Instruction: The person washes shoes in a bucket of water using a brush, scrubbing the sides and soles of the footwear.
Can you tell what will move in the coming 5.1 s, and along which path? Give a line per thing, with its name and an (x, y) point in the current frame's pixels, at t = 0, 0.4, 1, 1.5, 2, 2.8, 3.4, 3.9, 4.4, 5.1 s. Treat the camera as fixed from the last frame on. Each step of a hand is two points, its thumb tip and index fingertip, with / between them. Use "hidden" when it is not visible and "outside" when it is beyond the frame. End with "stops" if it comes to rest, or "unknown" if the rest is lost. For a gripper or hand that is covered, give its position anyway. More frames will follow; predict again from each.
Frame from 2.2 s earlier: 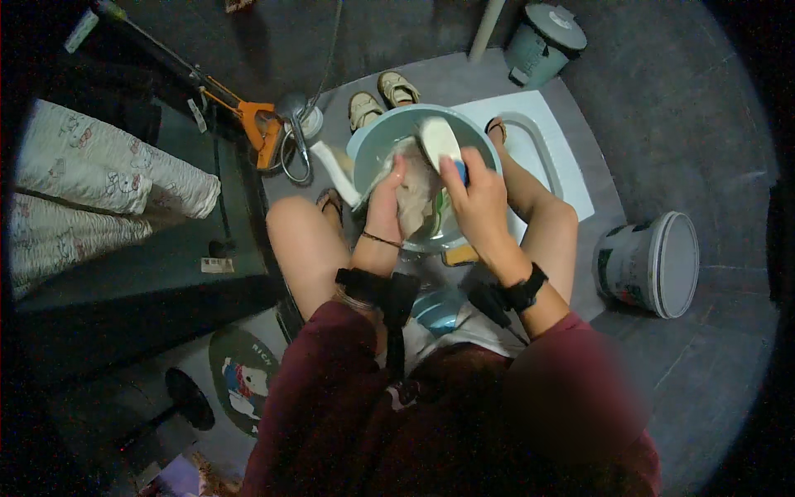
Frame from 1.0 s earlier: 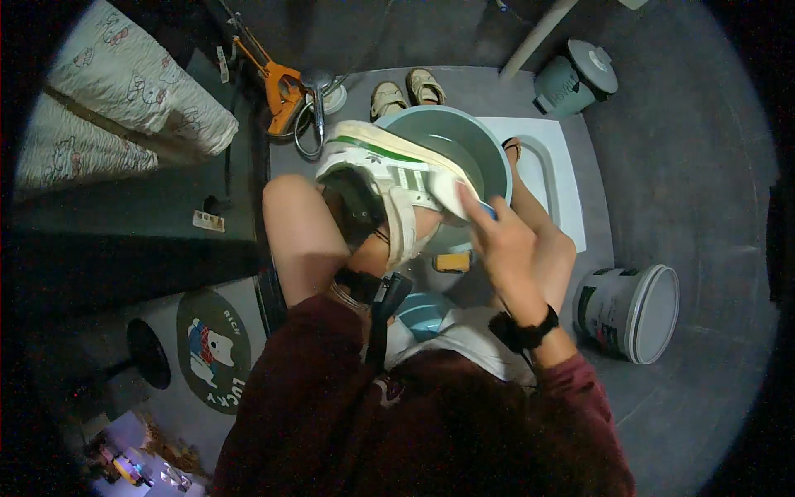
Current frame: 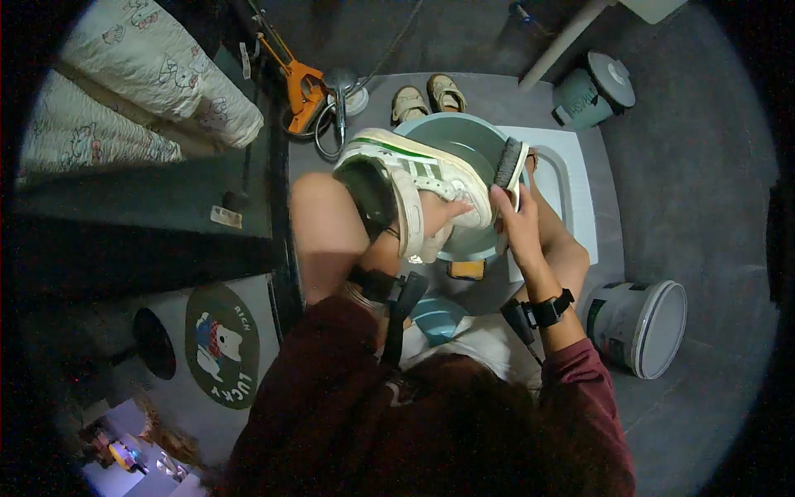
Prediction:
white sneaker with green stripes: (410, 181) (437, 197) (450, 217) (425, 223) (425, 201) (421, 204) (429, 223) (428, 228) (417, 225) (426, 241)
white and blue scrub brush: (512, 176) (526, 193) (511, 239) (468, 218) (410, 222) (393, 227) (442, 192) (422, 203) (407, 215) (458, 218)
left hand: (470, 203)/(467, 185) (475, 201)/(477, 174) (412, 164)/(426, 169) (386, 202)/(411, 191) (390, 209)/(411, 196) (377, 210)/(406, 195) (379, 211)/(405, 198) (377, 212)/(402, 200) (381, 218)/(399, 205) (426, 189)/(435, 208)
right hand: (495, 193)/(502, 189) (496, 205)/(505, 202) (483, 239)/(489, 242) (472, 227)/(478, 226) (418, 229)/(425, 210) (400, 234)/(404, 212) (444, 191)/(443, 178) (426, 195)/(439, 186) (417, 205)/(429, 194) (445, 234)/(448, 231)

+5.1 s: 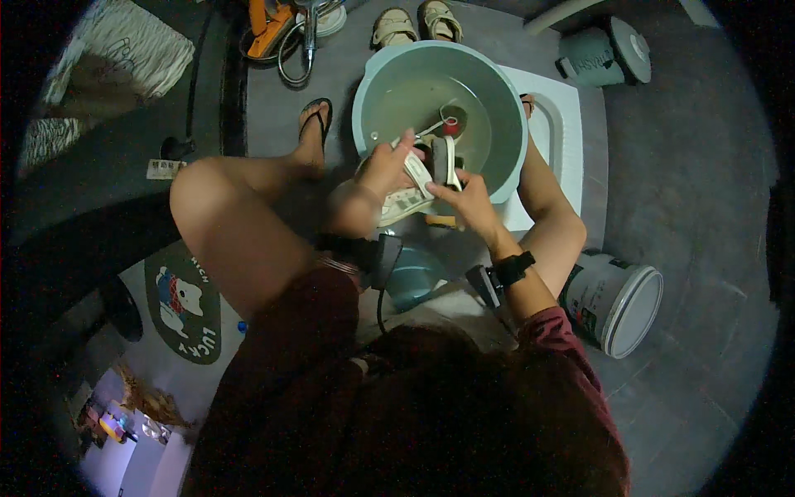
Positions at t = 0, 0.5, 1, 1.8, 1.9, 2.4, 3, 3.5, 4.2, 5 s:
white sneaker with green stripes: (404, 193) (405, 191) (410, 190) (413, 191) (414, 191) (419, 190) (424, 173) (419, 171) (434, 126) (369, 170)
white and blue scrub brush: (446, 168) (461, 181) (433, 185) (437, 186) (440, 191) (502, 152) (469, 161) (481, 139) (465, 165) (465, 149)
left hand: (410, 129)/(418, 152) (427, 172)/(430, 149) (400, 130)/(435, 131) (378, 127)/(432, 138) (379, 127)/(433, 139) (388, 128)/(433, 142) (443, 219)/(443, 164) (432, 170)/(435, 145) (409, 93)/(435, 91) (311, 145)/(340, 135)
right hand: (429, 187)/(432, 181) (456, 208)/(469, 172) (430, 212)/(432, 177) (429, 198)/(426, 160) (432, 204)/(430, 166) (493, 149)/(491, 144) (452, 159)/(448, 160) (472, 142)/(476, 144) (456, 183)/(481, 147) (455, 159)/(468, 147)

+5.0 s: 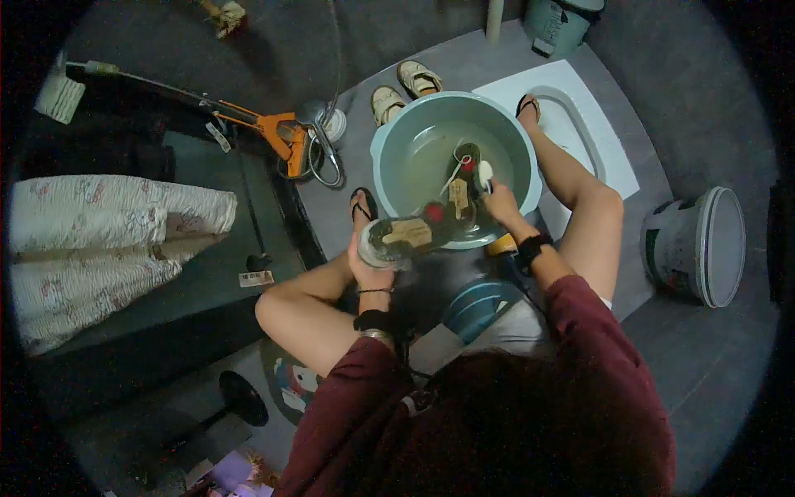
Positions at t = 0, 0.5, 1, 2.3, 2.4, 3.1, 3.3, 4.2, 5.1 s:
white sneaker with green stripes: (405, 235) (402, 255) (397, 224) (402, 229) (400, 229) (406, 226) (406, 227) (397, 231) (393, 232)
white and blue scrub brush: (486, 180) (465, 172) (406, 234) (410, 254) (409, 256) (426, 215) (424, 237) (421, 249) (412, 256)
left hand: (352, 232)/(371, 217) (361, 249)/(377, 243) (359, 230)/(376, 222) (375, 249)/(386, 239) (377, 253)/(388, 243) (379, 237)/(392, 234) (382, 247)/(397, 243) (362, 192)/(374, 192) (391, 254)/(385, 266)
right hand: (481, 193)/(489, 177) (468, 193)/(473, 168) (427, 245)/(421, 220) (419, 265)/(421, 242) (417, 275)/(421, 253) (427, 231)/(431, 224) (432, 251)/(437, 241) (426, 271)/(435, 249) (420, 287)/(429, 251)

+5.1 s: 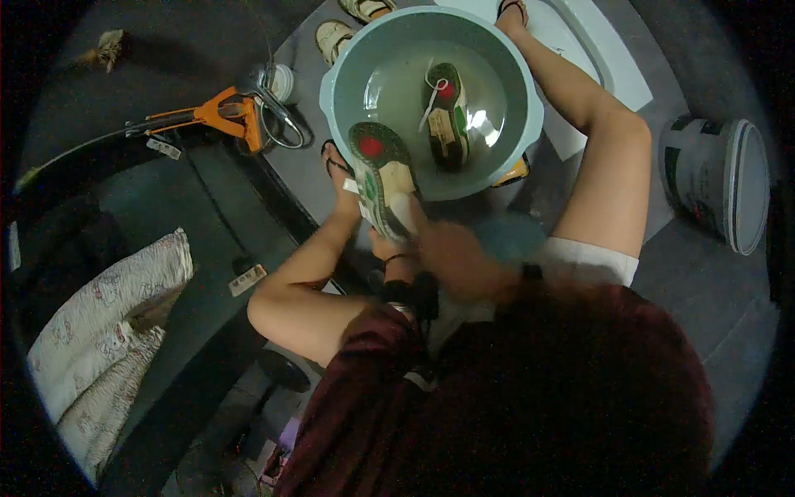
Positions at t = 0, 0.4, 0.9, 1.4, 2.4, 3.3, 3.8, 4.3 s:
white sneaker with green stripes: (385, 180) (390, 176) (394, 176) (388, 183) (341, 158) (364, 157) stops
white and blue scrub brush: (407, 215) (395, 217) (404, 227) (389, 150) (423, 119) (372, 121) (355, 108) (344, 99)
left hand: (387, 207)/(385, 218) (383, 208)/(387, 215) (381, 209)/(389, 213) (351, 203)/(374, 188) (353, 199)/(319, 172) (378, 184)/(361, 158) (381, 186)/(359, 160) (385, 182)/(365, 157)
right hand: (423, 250)/(427, 205) (414, 233)/(413, 199) (414, 239)/(406, 205) (393, 161)/(393, 133) (427, 126)/(424, 102) (378, 135)/(368, 110) (365, 124)/(353, 95) (357, 113)/(344, 84)

